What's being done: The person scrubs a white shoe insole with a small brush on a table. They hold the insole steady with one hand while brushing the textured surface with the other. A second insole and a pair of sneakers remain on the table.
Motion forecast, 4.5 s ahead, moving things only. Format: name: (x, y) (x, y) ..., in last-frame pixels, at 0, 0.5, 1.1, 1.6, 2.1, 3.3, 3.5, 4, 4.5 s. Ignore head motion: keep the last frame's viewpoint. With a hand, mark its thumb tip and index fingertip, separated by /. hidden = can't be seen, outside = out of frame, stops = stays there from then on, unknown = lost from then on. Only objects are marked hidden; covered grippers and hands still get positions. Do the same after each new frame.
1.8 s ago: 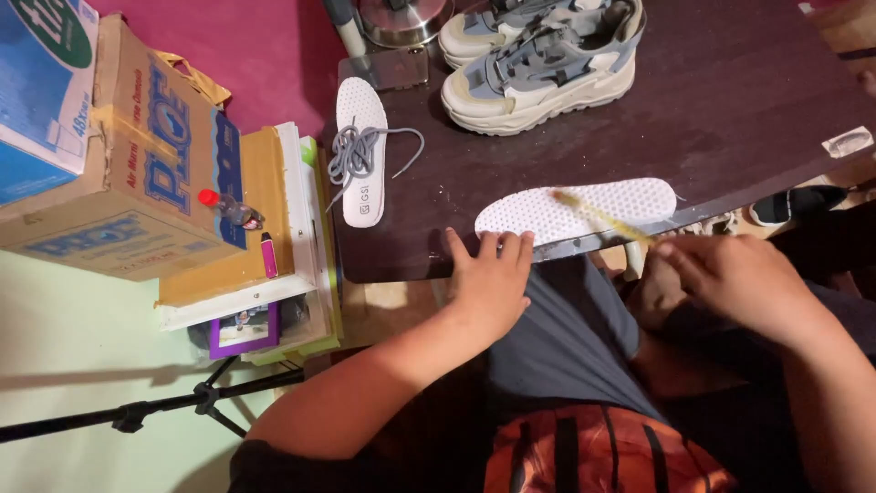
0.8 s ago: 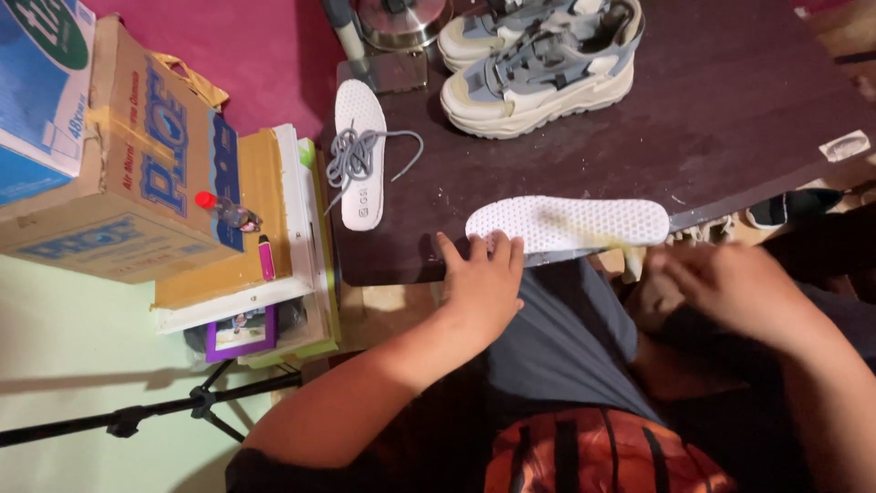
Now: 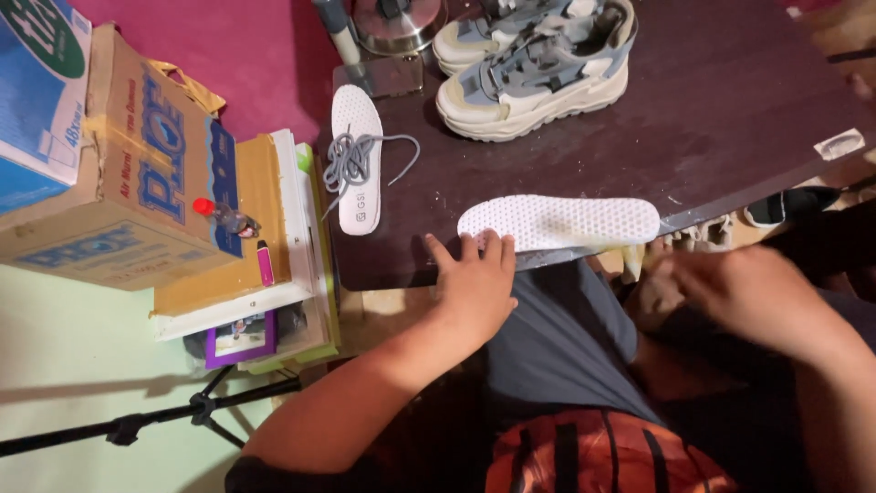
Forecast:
white textured shoe insole: (558, 222) (553, 216) (567, 236) (561, 245) (560, 231) (576, 215) (575, 216) (577, 222) (587, 220)
yellow toothbrush: (616, 245) (619, 237) outside outside outside (608, 253) (628, 248) (626, 255) (631, 243)
left hand: (515, 299)/(507, 236) (516, 298)/(503, 235) (526, 338)/(520, 265) (501, 283)/(508, 274) (526, 325)/(515, 256) (537, 324)/(553, 266) (535, 329)/(554, 266) (529, 331)/(549, 276) (535, 334)/(557, 277)
right hand: (677, 273)/(677, 278) (683, 263)/(673, 255) outside outside outside (656, 294)/(633, 258) (676, 301)/(661, 258) (662, 301)/(650, 269) (668, 291)/(648, 261)

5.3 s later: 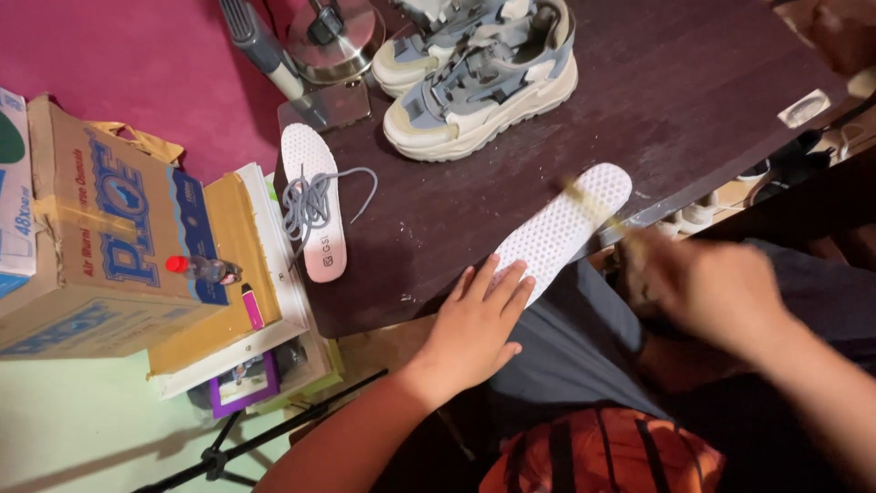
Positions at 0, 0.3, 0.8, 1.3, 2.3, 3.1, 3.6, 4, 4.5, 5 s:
white textured shoe insole: (558, 231) (551, 238) (545, 246) (545, 248) (544, 247) (535, 248) (529, 246) stops
yellow toothbrush: (610, 226) (624, 235) (615, 243) (610, 238) (594, 264) (606, 251) (604, 237) (594, 258) (613, 255) (621, 248)
left hand: (516, 346)/(530, 280) (518, 344)/(524, 281) (517, 345)/(528, 281) (522, 345)/(528, 282) (521, 346)/(528, 282) (515, 340)/(520, 278) (516, 343)/(516, 275) stops
right hand: (647, 271)/(640, 225) (657, 278)/(652, 244) (655, 281)/(638, 238) (648, 287)/(642, 239) (623, 300)/(606, 255) (648, 286)/(634, 243) (654, 275)/(640, 252) (648, 293)/(619, 261) (668, 290)/(644, 263) (681, 285)/(649, 250)

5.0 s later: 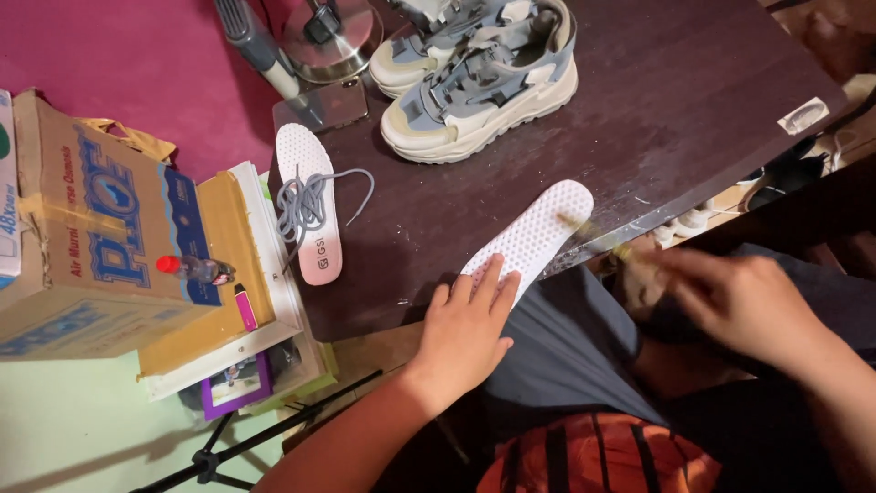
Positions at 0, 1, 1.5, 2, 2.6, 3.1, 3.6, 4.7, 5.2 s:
white textured shoe insole: (526, 244) (533, 222) (538, 217) (545, 219) (549, 221) stops
yellow toothbrush: (620, 251) (608, 252) (587, 260) (581, 275) (621, 228) (624, 224) (621, 232) (615, 248) (616, 228)
left hand: (508, 341)/(513, 273) (509, 300)/(496, 267) (498, 300)/(503, 263) (485, 291)/(502, 270) (480, 302)/(505, 275) (479, 309)/(508, 280) (503, 311)/(509, 278) (511, 322)/(509, 279) (512, 325)/(512, 276)
right hand: (680, 288)/(648, 252) (655, 288)/(643, 278) (639, 291)/(625, 293) (624, 306)/(601, 287) (658, 264)/(641, 236) (663, 271)/(651, 234) (650, 277)/(647, 236) (649, 285)/(627, 250) (657, 277)/(636, 235)

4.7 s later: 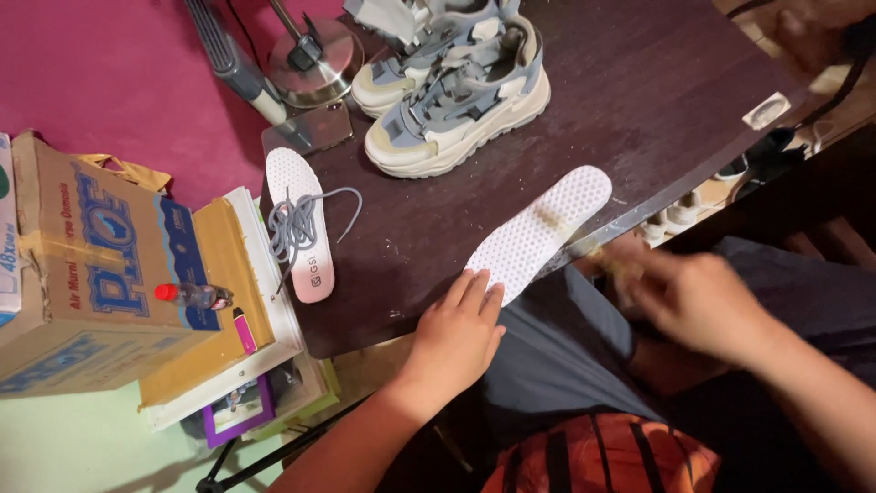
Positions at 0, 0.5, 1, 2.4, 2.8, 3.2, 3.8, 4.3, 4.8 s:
yellow toothbrush: (597, 251) (597, 231) (600, 219) (591, 277) (628, 229) (582, 279) (613, 234) (584, 276) (574, 288)
left hand: (501, 328)/(497, 285) (503, 330)/(500, 283) (505, 334)/(501, 283) (506, 339)/(504, 285) stops
right hand: (632, 284)/(608, 251) (639, 276)/(617, 237) (634, 262)/(620, 230) (644, 305)/(612, 281) (656, 280)/(646, 235) (622, 315)/(590, 281) (651, 292)/(631, 240) (629, 315)/(594, 280) (624, 330)/(586, 296)

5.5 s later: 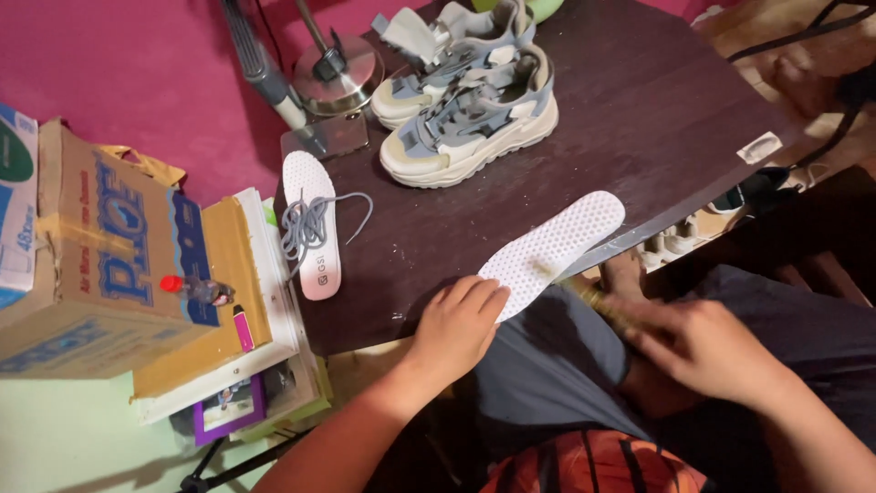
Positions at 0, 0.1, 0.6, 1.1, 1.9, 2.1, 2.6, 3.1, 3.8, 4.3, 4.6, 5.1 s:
yellow toothbrush: (593, 297) (621, 260) (584, 287) (621, 261) (603, 249) (592, 285) (590, 282) (586, 280) (548, 311) (562, 284) (552, 303) (598, 281)
left hand: (491, 322)/(504, 291) (490, 325)/(502, 291) (492, 323)/(498, 292) (492, 320)/(499, 290) (492, 302)/(485, 296) (487, 292)/(489, 290) (470, 299)/(475, 306) (490, 303)/(480, 303) (503, 335)/(489, 288) (505, 335)/(490, 285) (505, 337)/(490, 287) (503, 339)/(500, 284)
right hand: (636, 338)/(605, 302) (660, 317)/(641, 283) (627, 340)/(594, 295) (658, 319)/(644, 276) (636, 316)/(626, 276) (634, 328)/(618, 294) (630, 322)/(607, 295) (626, 319)/(602, 283) (593, 341)/(562, 313) (594, 323)/(572, 287) (594, 342)/(564, 309) (640, 337)/(601, 312)

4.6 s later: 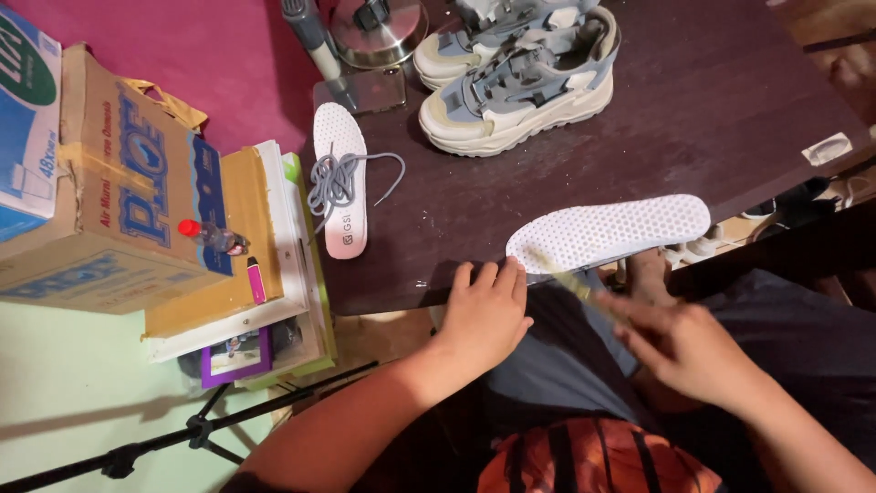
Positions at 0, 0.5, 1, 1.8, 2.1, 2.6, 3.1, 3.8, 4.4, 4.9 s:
white textured shoe insole: (606, 233) (605, 239) (599, 238) (591, 245) (600, 233) (585, 231) (568, 213) (574, 218) (573, 216) (567, 205)
yellow toothbrush: (583, 290) (634, 273) (647, 263) (660, 259) (703, 235) (683, 226) (582, 299) (604, 274) (644, 245) (597, 275)
left hand: (528, 320)/(520, 266) (526, 321)/(530, 265) (524, 319)/(523, 256) (518, 291)/(517, 258) (532, 277)/(525, 263) (494, 250)/(493, 258) (513, 267)/(512, 254) (513, 273)/(519, 263) (497, 263)/(500, 251) (506, 272)/(511, 253)
right hand: (623, 334)/(595, 298) (672, 335)/(634, 305) (678, 328)/(651, 300) (687, 327)/(662, 302) (725, 311)/(691, 277) (692, 302)/(688, 250) (616, 347)/(596, 307) (636, 326)/(618, 281) (675, 308)/(663, 254) (636, 337)/(615, 287)

